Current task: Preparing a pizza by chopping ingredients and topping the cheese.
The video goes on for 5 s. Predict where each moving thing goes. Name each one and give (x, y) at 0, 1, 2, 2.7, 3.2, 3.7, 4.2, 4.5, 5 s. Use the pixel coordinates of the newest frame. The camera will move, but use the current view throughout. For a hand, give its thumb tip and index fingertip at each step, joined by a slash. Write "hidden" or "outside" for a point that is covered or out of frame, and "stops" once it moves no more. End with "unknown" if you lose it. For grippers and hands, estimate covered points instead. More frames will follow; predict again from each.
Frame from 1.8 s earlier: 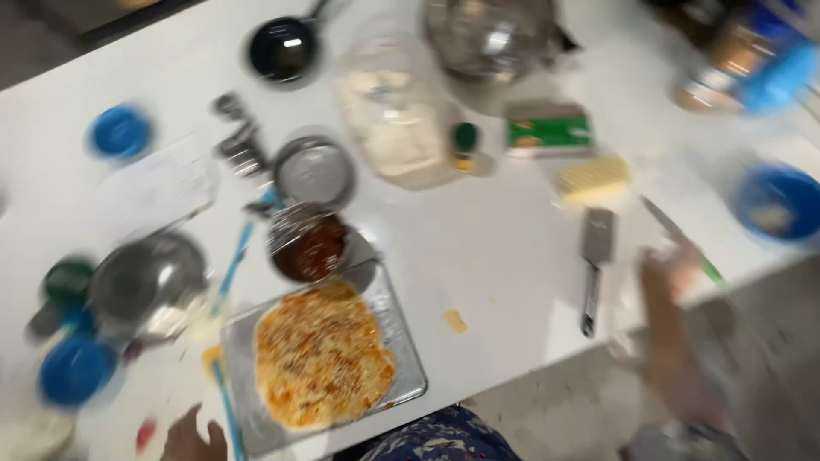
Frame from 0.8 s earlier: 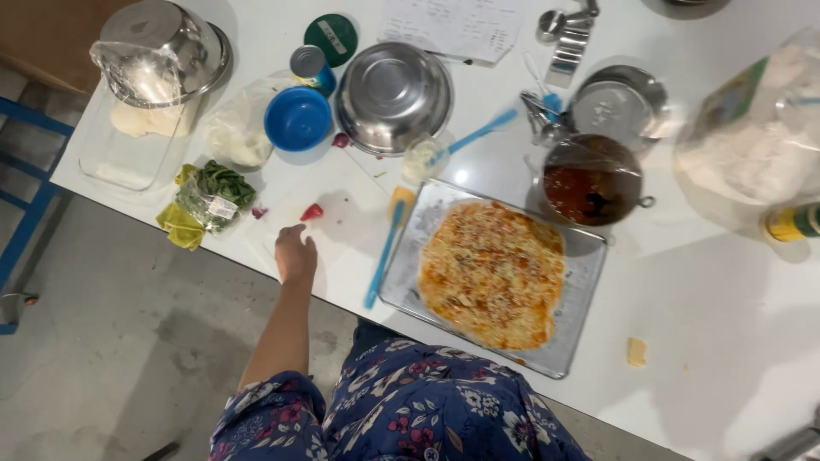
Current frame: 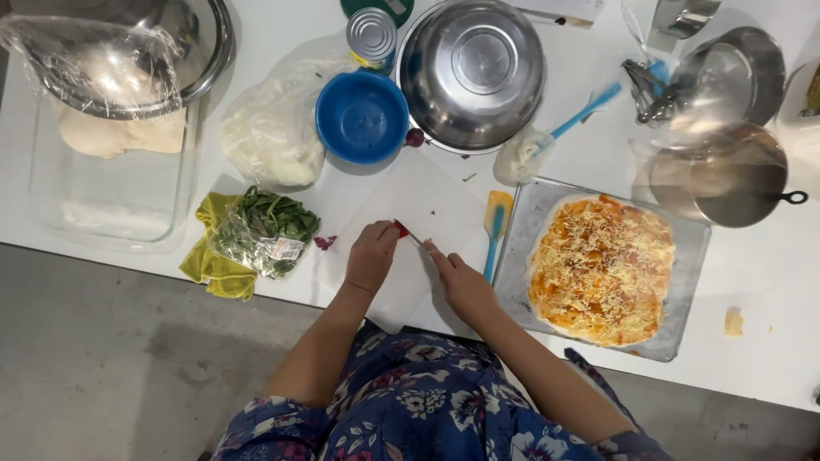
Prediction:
green-handled knife: (422, 243) (438, 257) (432, 247) (415, 235) (422, 249) (425, 254) (422, 253) (419, 253) (427, 263)
red bell pepper pieces: (400, 229) (417, 231) stops
left hand: (395, 237)/(396, 230) (411, 236)/(411, 233) (409, 235)/(410, 230) (408, 237)/(409, 232) (405, 238)/(406, 233) (404, 238)/(403, 234) stops
right hand: (442, 273)/(429, 241) (459, 298)/(446, 258) (449, 283)/(434, 245) (439, 275)/(422, 235) (439, 283)/(424, 246) (446, 288)/(434, 253) (443, 290)/(427, 252) (435, 285)/(424, 251) (443, 295)/(435, 260)

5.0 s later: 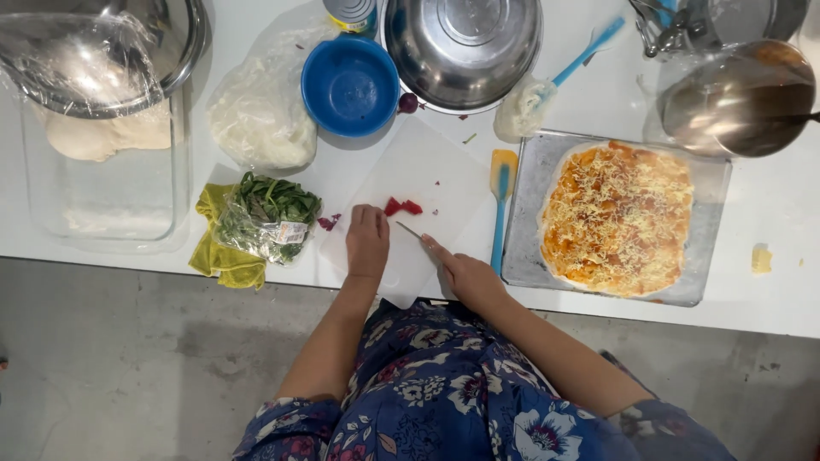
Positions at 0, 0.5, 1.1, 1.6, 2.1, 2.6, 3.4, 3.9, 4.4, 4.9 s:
green-handled knife: (420, 238) (453, 213) (464, 213) (439, 210) (444, 210) (437, 204) (438, 205) (439, 208) (466, 207) (450, 196)
red bell pepper pieces: (400, 206) (412, 200) (431, 195) (423, 187) (424, 184) (422, 184) (424, 183) (424, 183) (426, 188) (425, 180)
left hand: (384, 215)/(383, 214) (398, 217)/(403, 197) (434, 195)/(431, 189) (422, 200)/(419, 189) (421, 191)/(418, 187) (417, 198)/(416, 191) (419, 197)/(418, 192) (419, 197)/(419, 191) (427, 191)/(425, 183) (426, 185)/(424, 181)
right hand: (443, 266)/(427, 234) (470, 248)/(460, 213) (479, 244)/(472, 209) (453, 239)/(441, 202) (459, 243)/(448, 206) (449, 237)/(440, 199) (453, 238)/(443, 200) (451, 234)/(441, 197) (477, 237)/(471, 202) (464, 227)/(455, 190)

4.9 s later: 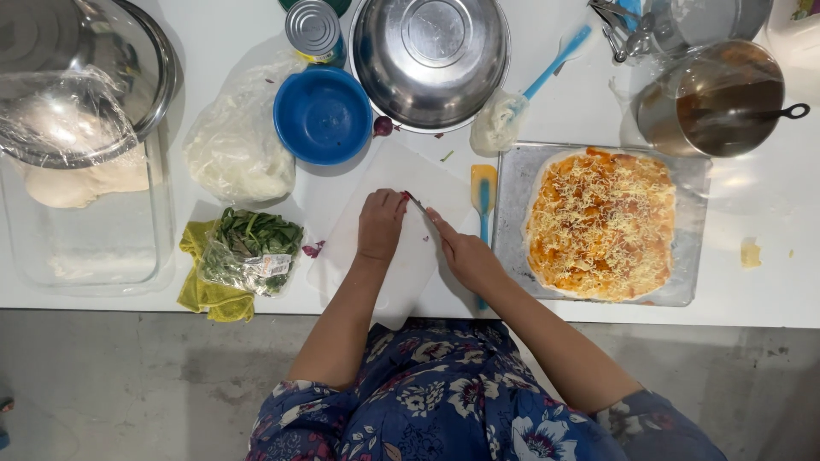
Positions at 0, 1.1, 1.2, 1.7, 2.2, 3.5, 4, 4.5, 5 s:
green-handled knife: (428, 213) (430, 208) (427, 206) (425, 208) (422, 208) (442, 212) (407, 228) (414, 230) (397, 232)
red bell pepper pieces: (404, 197) (408, 193) (408, 192) (407, 191) (407, 193) (404, 197) (391, 209) (394, 214) (400, 214)
left hand: (405, 202)/(402, 198) (406, 199)/(404, 198) (406, 200)/(405, 199) (404, 204)/(407, 196) (403, 204)/(405, 197) (390, 189)/(398, 184) (370, 231)/(366, 211) (376, 232)/(378, 217) (383, 228)/(381, 223)
right hand: (444, 242)/(433, 206) (447, 237)/(435, 202) (442, 235)/(429, 200) (440, 236)/(427, 201) (433, 239)/(423, 200) (454, 244)/(445, 210) (429, 253)/(413, 222) (433, 259)/(419, 226) (418, 263)/(400, 229)

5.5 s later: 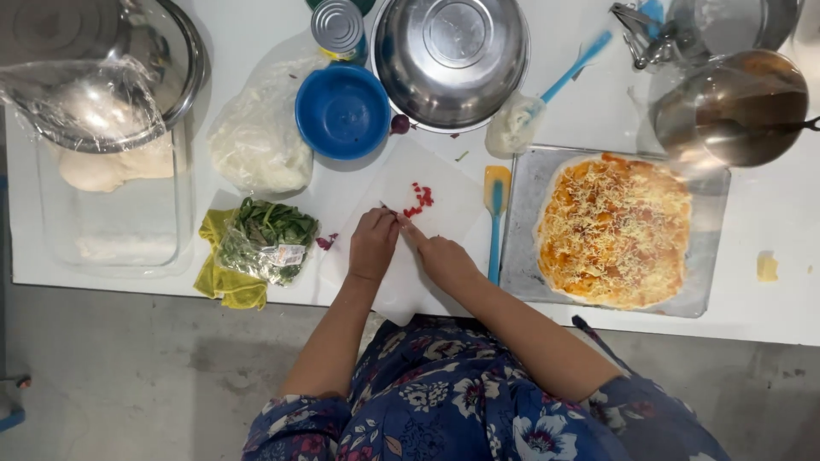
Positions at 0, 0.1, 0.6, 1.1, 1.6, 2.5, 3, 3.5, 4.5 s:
left hand: (395, 223)/(394, 218) (396, 222)/(393, 217) (396, 221)/(393, 216) (397, 224)/(396, 219) (396, 223)/(393, 220) (391, 222)/(391, 217) (394, 218)/(392, 214) (383, 212)/(381, 207) (389, 206)/(388, 202)
right hand: (426, 253)/(405, 217) (434, 258)/(412, 223) (432, 257)/(421, 221) (420, 256)/(409, 220) (430, 266)/(418, 227) (418, 261)/(408, 224) (424, 259)/(413, 221) (418, 256)/(412, 216) (431, 262)/(420, 223)

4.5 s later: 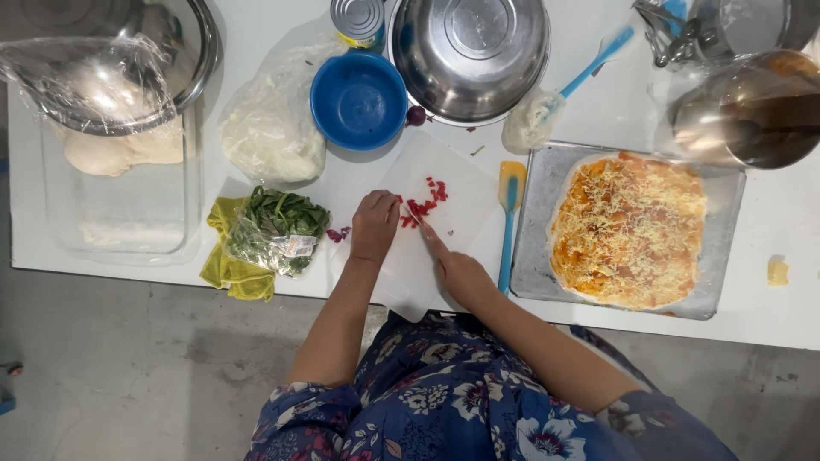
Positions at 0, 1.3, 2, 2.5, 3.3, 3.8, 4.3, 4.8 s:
green-handled knife: (423, 225) (410, 218) (455, 202) (452, 202) (472, 182) stops
red bell pepper pieces: (420, 205) (418, 206) (417, 205) (419, 212) (417, 213) (443, 207) (596, 220) (600, 228)
left hand: (396, 203)/(395, 199) (392, 211)/(391, 207) (392, 209)/(394, 198) (404, 203)/(411, 187) (405, 222)/(415, 194) (440, 217)/(439, 201) (593, 196)/(603, 204) (605, 210)/(610, 220)
right hand: (438, 261)/(428, 221) (424, 251)/(415, 221) (464, 236)/(462, 201) (469, 237)/(463, 205) (416, 229)/(419, 193) (449, 216)/(451, 203) (616, 234)/(620, 215) (696, 185)/(683, 181)

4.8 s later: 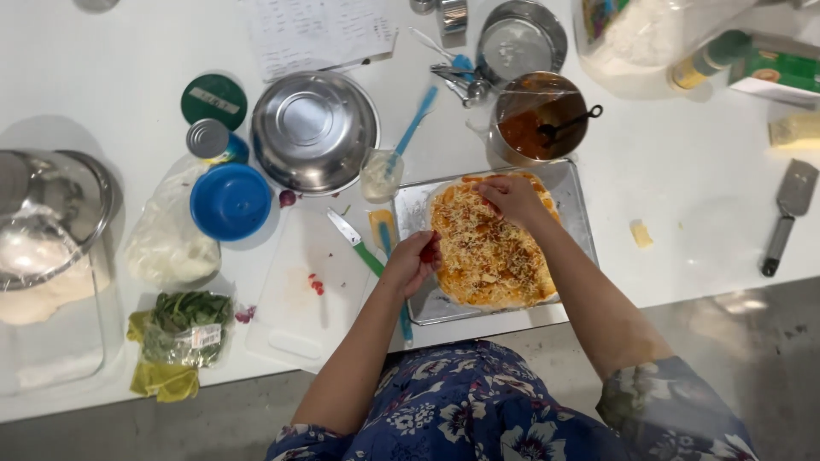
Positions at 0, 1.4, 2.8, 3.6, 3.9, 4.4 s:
red bell pepper pieces: (430, 248) (442, 261) (444, 263) (437, 266) (437, 267) (439, 272)
left hand: (428, 232)/(436, 239) (445, 247)/(455, 250) (447, 256)/(450, 255) stops
right hand: (480, 189)/(477, 189) (515, 192)/(513, 189) (537, 191)/(534, 193) (571, 238)/(562, 222) (570, 248)/(559, 214) (580, 256)/(577, 234)

